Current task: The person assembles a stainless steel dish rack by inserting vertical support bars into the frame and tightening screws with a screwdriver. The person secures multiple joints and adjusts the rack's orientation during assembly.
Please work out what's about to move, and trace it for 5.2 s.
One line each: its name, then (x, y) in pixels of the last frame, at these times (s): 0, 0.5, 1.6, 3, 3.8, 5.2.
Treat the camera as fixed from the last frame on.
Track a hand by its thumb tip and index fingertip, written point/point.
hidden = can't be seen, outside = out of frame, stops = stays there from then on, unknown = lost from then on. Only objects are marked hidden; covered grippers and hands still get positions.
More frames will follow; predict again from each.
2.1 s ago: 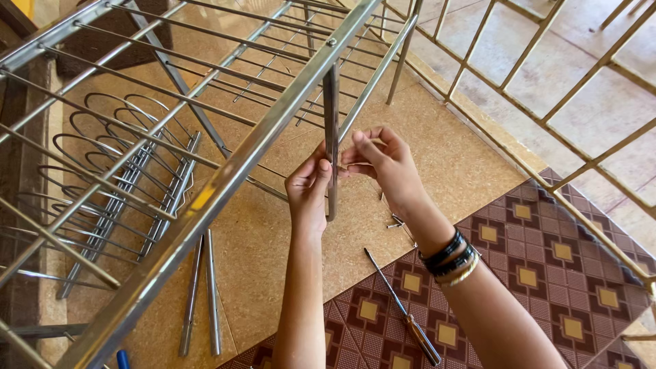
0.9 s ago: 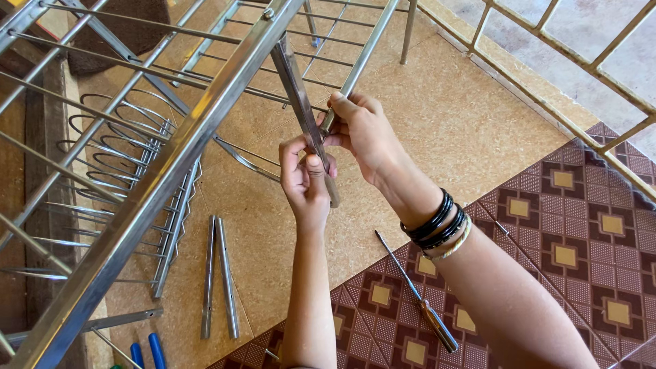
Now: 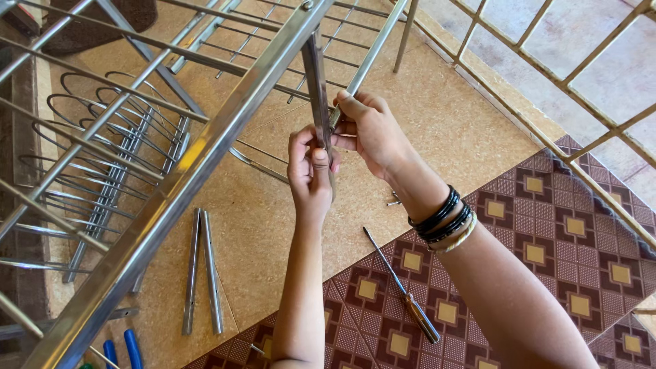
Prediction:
stainless steel dish rack: (210, 92) (211, 90) (208, 88) (208, 94) (167, 98) (150, 132)
amber-handled screwdriver: (406, 294) (406, 294) (406, 294) (406, 294) (416, 260) (363, 335)
left hand: (321, 148)/(325, 134) (324, 147)/(326, 134) (322, 143)/(321, 131) (328, 135)/(339, 109) (337, 144)/(326, 102) (348, 158)/(358, 108)
right hand: (343, 91)/(334, 104) (344, 92)/(335, 104) (338, 135)/(331, 103) (377, 262)/(397, 244) (409, 245)/(412, 242) (389, 299)/(373, 291)

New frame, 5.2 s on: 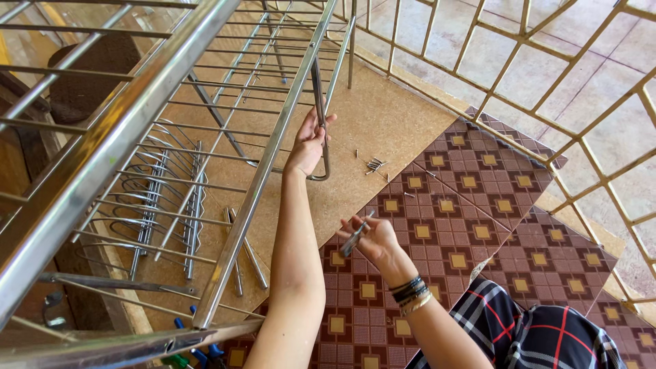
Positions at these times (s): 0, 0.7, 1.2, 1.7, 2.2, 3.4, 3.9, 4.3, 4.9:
amber-handled screwdriver: (356, 235) (363, 228) (349, 186) (335, 174) (335, 177) (333, 172) (333, 172) (333, 177) (338, 174)
left hand: (324, 131)/(324, 101) (324, 123)/(313, 109) (327, 122)/(316, 122) stops
right hand: (368, 221)/(358, 220) (357, 219)/(351, 211) (342, 194)/(347, 175) (337, 180)/(335, 162) (337, 178)/(335, 161) (328, 188)/(338, 166) (331, 187)/(339, 166) (329, 188)/(337, 166) (345, 168)/(334, 156)

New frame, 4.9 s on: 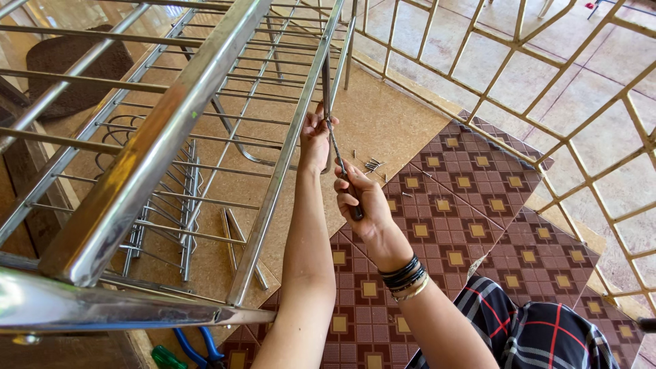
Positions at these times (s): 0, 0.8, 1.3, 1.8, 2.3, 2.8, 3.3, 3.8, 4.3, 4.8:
stainless steel dish rack: (223, 128) (216, 121) (216, 121) (216, 121) (216, 121) (216, 121) (216, 121) (216, 121) (225, 118) (223, 112)
amber-handled screwdriver: (343, 173) (367, 193) (366, 217) (365, 226) (365, 236) stops
small steel screw: hidden hidden hidden hidden hidden hidden (309, 170) (314, 148) (320, 121) (316, 123)
left hand: (329, 124)/(316, 125) (327, 137)/(314, 135) (329, 167)/(313, 159) (324, 205)/(318, 201) (334, 207)/(317, 198) (331, 204)/(315, 195) (314, 174)/(310, 173) (311, 143)/(311, 161) (322, 124)/(318, 104) (319, 124)/(316, 107)
right hand: (351, 167)/(339, 155) (365, 202)/(365, 190) (366, 227)/(372, 216) (364, 226)/(371, 220) (368, 211)/(374, 221) (369, 212)/(373, 220) (368, 208)/(372, 224) (366, 204)/(371, 217) (365, 203)/(370, 216) (353, 210)/(373, 222)

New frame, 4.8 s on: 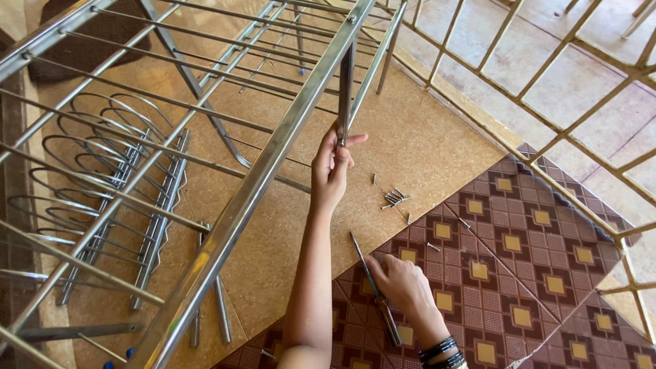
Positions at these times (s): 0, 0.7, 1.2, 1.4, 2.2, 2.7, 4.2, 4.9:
stainless steel dish rack: (210, 108) (224, 121) (227, 122) (227, 125) (231, 129) (230, 130) (201, 127) (203, 137)
amber-handled screwdriver: (378, 295) (379, 289) (396, 252) (387, 249) (373, 240) (370, 220) (382, 241) (372, 247)
small steel screw: (341, 141) (344, 137) (344, 137) (343, 138) (348, 145) (347, 144) (351, 148) (350, 154)
left hand: (345, 144)/(345, 119) (347, 140)/(350, 118) (345, 139)/(351, 117) (345, 140)/(350, 117) (345, 142)/(353, 121) (344, 142)/(350, 119) (358, 148)/(356, 126) (362, 151)/(361, 127)
right hand: (369, 259)/(393, 280) (369, 284)/(386, 287) (392, 249)/(389, 258) (373, 259)/(386, 237) (364, 243)/(375, 214) (369, 247)/(378, 210) (389, 289)/(393, 228) (375, 279)/(381, 224)

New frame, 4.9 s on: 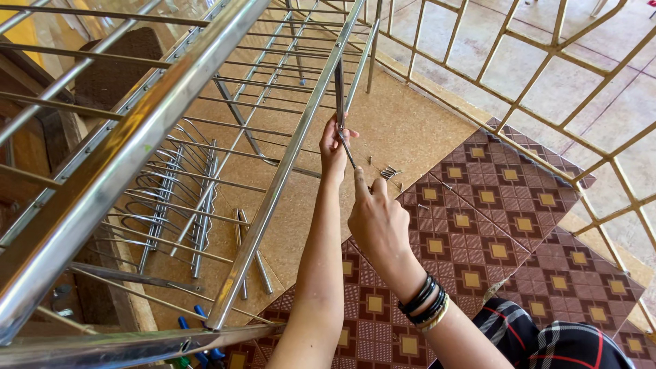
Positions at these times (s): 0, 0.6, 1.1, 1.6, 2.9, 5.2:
stainless steel dish rack: (234, 133) (236, 134) (242, 133) (240, 126) (210, 107) (314, 36)
amber-handled screwdriver: (357, 172) (354, 168) (367, 177) (401, 219) (410, 230) (410, 230)
left hand: (349, 130)/(345, 113) (350, 132)/(347, 115) (351, 133)/(346, 117) (369, 246)/(360, 235) (162, 323)/(156, 303) outside
right hand: (364, 202)/(363, 166) (366, 203)/(364, 166) (367, 193)/(378, 185) (403, 232)/(410, 221) (312, 98)/(319, 93) (343, 79)/(334, 86)

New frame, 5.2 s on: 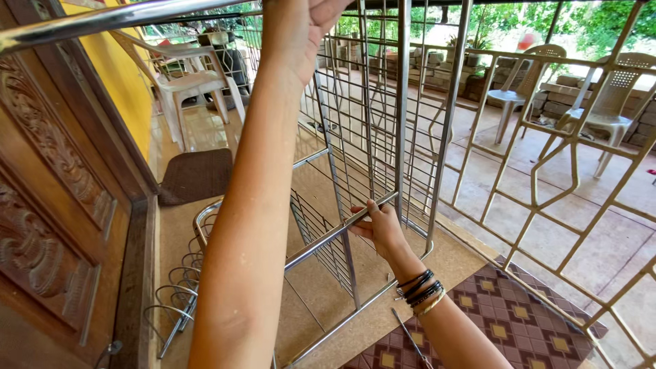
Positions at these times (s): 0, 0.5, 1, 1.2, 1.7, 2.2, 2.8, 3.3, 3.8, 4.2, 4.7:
stainless steel dish rack: (354, 164) (350, 179) (357, 190) (355, 194) (356, 202) (352, 210) (347, 208) (350, 220) (354, 227) (354, 222) (358, 219)
amber-handled screwdriver: (415, 346) (415, 346) (415, 346) (415, 346) (415, 346) (415, 346) (415, 346) (415, 346) outside (428, 368) (411, 346)
small steel screw: hidden hidden hidden hidden (363, 206) (362, 203) (353, 207) (347, 225) (355, 227) stops
left hand: outside (336, 61)/(349, 91) (366, 205)/(358, 206) (370, 209)/(363, 213) (369, 210)/(365, 214) (370, 207)/(362, 210) (364, 223)/(350, 214) (358, 241)/(347, 233) (360, 236)/(357, 227) (354, 232)/(353, 224) (365, 235)/(358, 225)
right hand: (372, 200)/(365, 203) (376, 192)/(368, 205) (384, 244)/(381, 247) (392, 297)/(397, 294) (404, 334)/(401, 314) (404, 335)/(403, 312) (409, 334)/(405, 314) (412, 338)/(407, 319) (426, 343)/(418, 325) (435, 365)/(410, 356) (406, 338)/(402, 324)

